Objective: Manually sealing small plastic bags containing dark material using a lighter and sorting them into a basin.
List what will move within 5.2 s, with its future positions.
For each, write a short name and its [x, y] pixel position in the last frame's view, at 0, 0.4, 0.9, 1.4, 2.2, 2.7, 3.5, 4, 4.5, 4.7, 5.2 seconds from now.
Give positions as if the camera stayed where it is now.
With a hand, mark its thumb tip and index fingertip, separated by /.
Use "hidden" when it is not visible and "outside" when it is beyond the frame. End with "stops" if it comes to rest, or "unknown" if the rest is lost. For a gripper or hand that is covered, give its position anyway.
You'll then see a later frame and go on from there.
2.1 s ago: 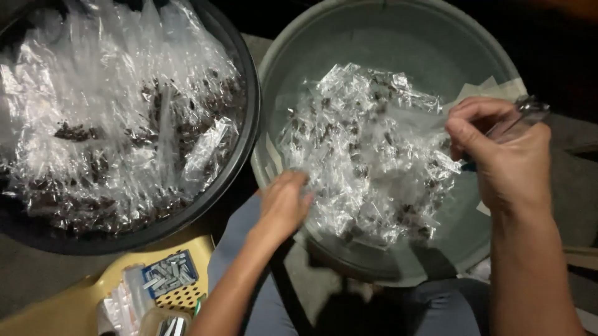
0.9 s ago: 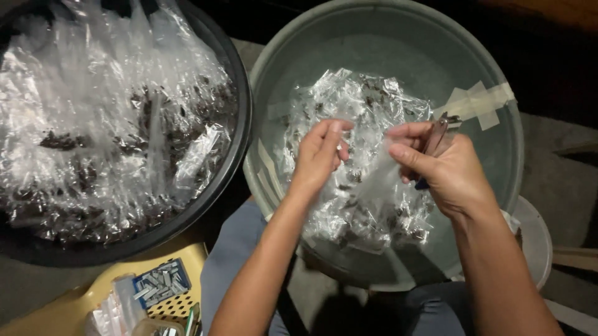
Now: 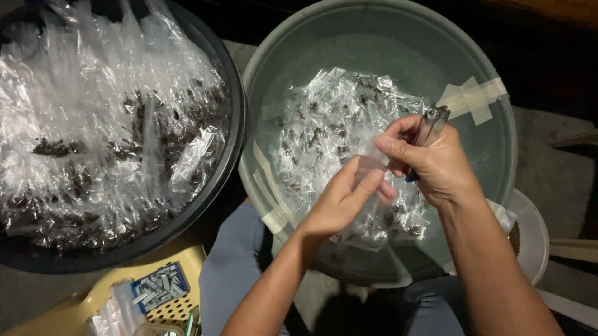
small metal stapler with blue end: [427, 135] [405, 150] [406, 133] [453, 142] [461, 112] [503, 107] [463, 123] [466, 122] [468, 123] [455, 122] [413, 136]
bunch of small clear bags with dark bits: [370, 170] [366, 166] [374, 182] hidden hidden hidden hidden hidden hidden hidden hidden
bunch of small clear bags with dark bits: hidden hidden hidden hidden [421, 145] [439, 118] [393, 131] [390, 132] [396, 134] [391, 139] [363, 171]
left hand: [380, 171]/[386, 176] [363, 164]/[370, 183] [382, 205]/[378, 216] [12, 132]/[21, 144] [420, 200]/[394, 175] [354, 191]/[356, 186] [296, 151]/[294, 145] [321, 128]/[285, 123] [335, 146]/[327, 148] [329, 133]/[327, 133] [357, 154]/[363, 148]
right hand: [380, 141]/[391, 136] [381, 142]/[377, 130] [396, 101]/[392, 135] [436, 141]/[441, 143] [437, 109]/[440, 118] [471, 108]/[471, 100] [420, 120]/[419, 116] [420, 124]/[422, 115] [422, 119]/[426, 113] [415, 122]/[417, 117] [375, 149]/[372, 119]

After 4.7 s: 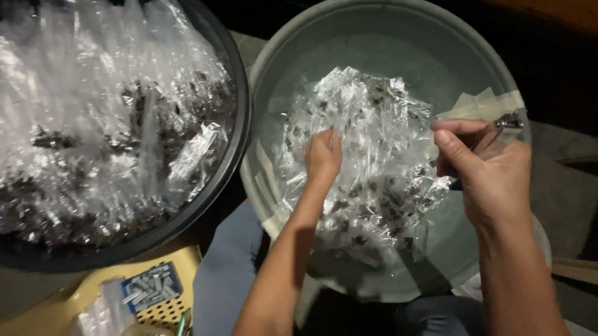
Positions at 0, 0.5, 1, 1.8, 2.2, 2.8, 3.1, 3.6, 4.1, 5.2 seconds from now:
small metal stapler with blue end: [487, 142] [441, 156] [426, 164] [454, 162] [439, 168] [537, 162] [529, 156] [478, 153] [431, 170] [401, 173]
bunch of small clear bags with dark bits: [411, 154] [381, 190] [366, 212] [354, 196] [362, 201] [417, 189] [420, 162] [395, 186] [370, 193] [350, 198]
left hand: [337, 138]/[335, 137] [373, 169]/[379, 162] [365, 203]/[369, 193] [335, 160]/[316, 162] [344, 183]/[319, 104] [386, 238]/[381, 237] [311, 176]/[296, 152] [343, 143]/[340, 137] [365, 163]/[352, 161] [343, 155]/[346, 138]
right hand: [441, 138]/[443, 132] [397, 168]/[394, 132] [381, 184]/[386, 178] [398, 174]/[397, 162] [385, 186]/[378, 145] [464, 152]/[469, 147] [464, 154]/[477, 146] [424, 162]/[428, 152] [391, 188]/[387, 172] [363, 194]/[380, 194]

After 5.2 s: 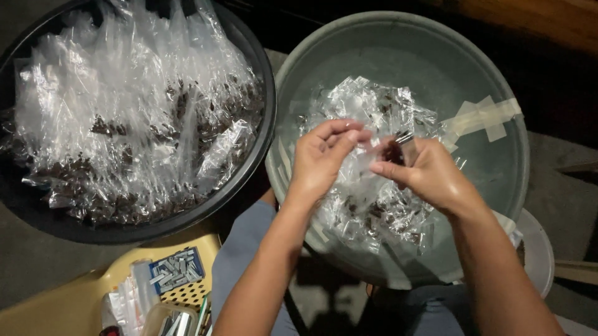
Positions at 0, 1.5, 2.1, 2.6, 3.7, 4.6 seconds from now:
small metal stapler with blue end: [404, 152] [497, 134] [440, 143] [430, 146] [455, 127] [457, 126]
bunch of small clear bags with dark bits: [360, 173] [415, 137] [387, 164] [383, 173] [268, 162] [63, 120]
left hand: [356, 133]/[358, 120] [344, 138]/[324, 145] [369, 146]/[371, 137] [383, 174]/[393, 192] [264, 181]/[276, 186] [109, 65]/[54, 44]
right hand: [371, 171]/[385, 172] [451, 133]/[457, 127] [408, 154]/[406, 133] [389, 152]/[396, 146] [459, 97]/[445, 117] [441, 107]/[432, 119]

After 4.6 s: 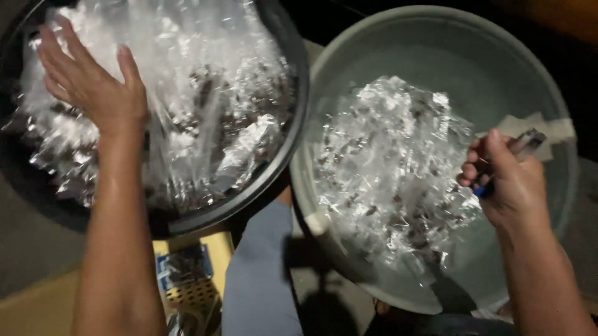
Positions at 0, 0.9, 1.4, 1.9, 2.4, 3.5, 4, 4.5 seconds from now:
small metal stapler with blue end: [512, 157] [520, 162] [522, 157] [481, 170] [501, 168] [495, 175] [587, 178] [584, 171]
bunch of small clear bags with dark bits: hidden [452, 168] [443, 171] [421, 189] [434, 195] [426, 197] [466, 193] [473, 156]
left hand: [124, 50]/[64, 23] [397, 146]/[395, 143] [400, 171]/[402, 158] [416, 187]/[415, 147] [413, 204]/[432, 166] [418, 188]/[431, 163] [429, 238]/[428, 230] [386, 178]/[383, 182]
right hand: [495, 132]/[481, 144] [483, 151]/[477, 146] [480, 136]/[482, 135] [437, 167]/[438, 159] [466, 162]/[452, 147] [454, 173]/[448, 159] [522, 169]/[529, 162] [523, 158]/[534, 153]

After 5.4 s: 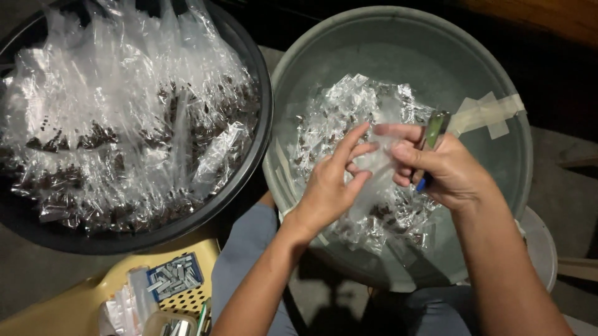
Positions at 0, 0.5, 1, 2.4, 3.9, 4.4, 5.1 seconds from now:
small metal stapler with blue end: [431, 145] [448, 141] [429, 145] [452, 158] [408, 105] [430, 133] [438, 125]
bunch of small clear bags with dark bits: [376, 177] [382, 170] [375, 173] [55, 102] hidden hidden hidden
bunch of small clear bags with dark bits: hidden hidden hidden hidden [368, 139] [375, 160] [380, 161]
left hand: [367, 173]/[367, 120] [356, 168]/[360, 131] [393, 182]/[398, 173] [73, 119]/[60, 122] [349, 133]/[350, 129] [352, 151]/[346, 134] [359, 181]/[367, 151]
right hand: [396, 150]/[383, 127] [411, 143]/[405, 134] [389, 163]/[392, 164] [432, 158]/[433, 159] [378, 99]/[380, 99] [389, 130]/[398, 131] [403, 120]/[401, 109]

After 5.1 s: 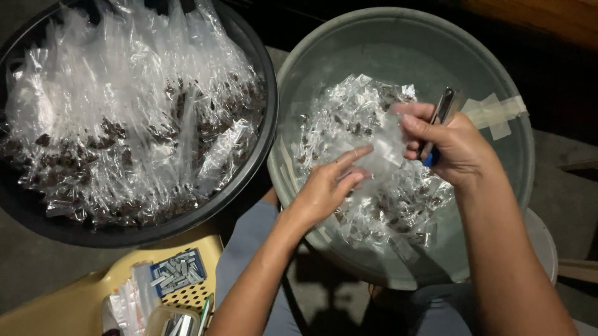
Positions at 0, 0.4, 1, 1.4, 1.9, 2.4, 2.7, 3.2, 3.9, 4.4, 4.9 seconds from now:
small metal stapler with blue end: [438, 121] [468, 117] [434, 133] [437, 137] [532, 124] [499, 125] [440, 138] [439, 137] [409, 147] [425, 133] [463, 150]
bunch of small clear bags with dark bits: [381, 157] [380, 146] [376, 174] [385, 175] [431, 139] [418, 142] [385, 177] [380, 177] [371, 159] [386, 184] hidden
left hand: [361, 177]/[369, 147] [320, 149]/[325, 136] [357, 168]/[378, 137] [386, 182]/[393, 175] [327, 162]/[332, 153] [348, 134]/[347, 138] [369, 142]/[369, 122] [366, 176]/[376, 149] [368, 152]/[372, 174] [379, 206]/[376, 213] unknown
right hand: [404, 116]/[402, 106] [421, 125]/[426, 120] [397, 144]/[386, 120] [397, 148]/[400, 144] [479, 116]/[489, 106] [451, 125]/[457, 118] [406, 147]/[403, 124] [397, 144]/[400, 138] [388, 119]/[375, 125] [427, 99]/[419, 129] [450, 145]/[454, 145]

